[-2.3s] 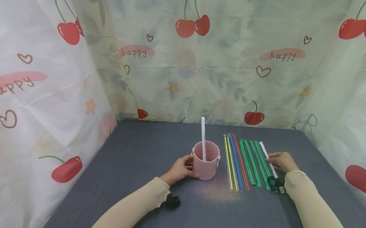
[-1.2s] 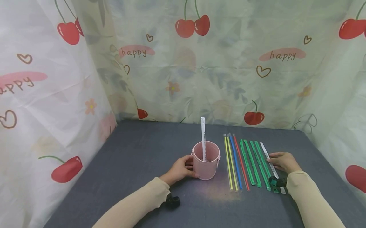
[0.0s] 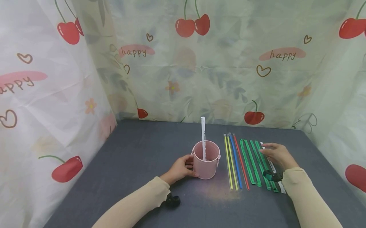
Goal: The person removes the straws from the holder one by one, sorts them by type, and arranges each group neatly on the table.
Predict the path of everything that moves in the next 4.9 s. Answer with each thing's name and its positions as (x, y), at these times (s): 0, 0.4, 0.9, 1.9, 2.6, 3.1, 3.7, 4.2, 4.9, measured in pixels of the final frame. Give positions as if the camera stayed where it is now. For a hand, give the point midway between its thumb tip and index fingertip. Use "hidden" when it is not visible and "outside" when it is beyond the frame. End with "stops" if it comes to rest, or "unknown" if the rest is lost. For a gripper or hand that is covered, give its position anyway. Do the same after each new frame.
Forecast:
white paper-wrapped straw: (204, 142) (204, 142) (204, 142) (204, 142) (204, 142) (203, 143) (204, 143) (207, 140) (212, 135)
right hand: (258, 147) (247, 141) (234, 134) (212, 134) (205, 138) (204, 139) (204, 140) (206, 137) (212, 131)

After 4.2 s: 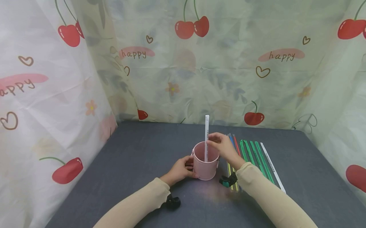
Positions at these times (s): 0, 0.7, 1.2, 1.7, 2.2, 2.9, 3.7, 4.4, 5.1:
white paper-wrapped straw: (206, 141) (212, 136) (216, 132) (222, 127) (230, 122) (240, 125) (250, 133) (259, 140) (264, 147)
right hand: (206, 138) (212, 132) (216, 127) (222, 123) (229, 117) (240, 118) (248, 124) (256, 129) (260, 137)

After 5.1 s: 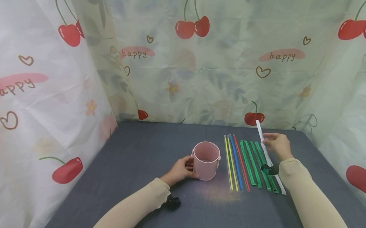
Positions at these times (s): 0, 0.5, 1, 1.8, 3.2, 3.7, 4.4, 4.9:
white paper-wrapped straw: (264, 147) (270, 151) (276, 156) (278, 164) (276, 166) stops
right hand: (260, 138) (266, 142) (271, 145) (273, 154) (271, 158) stops

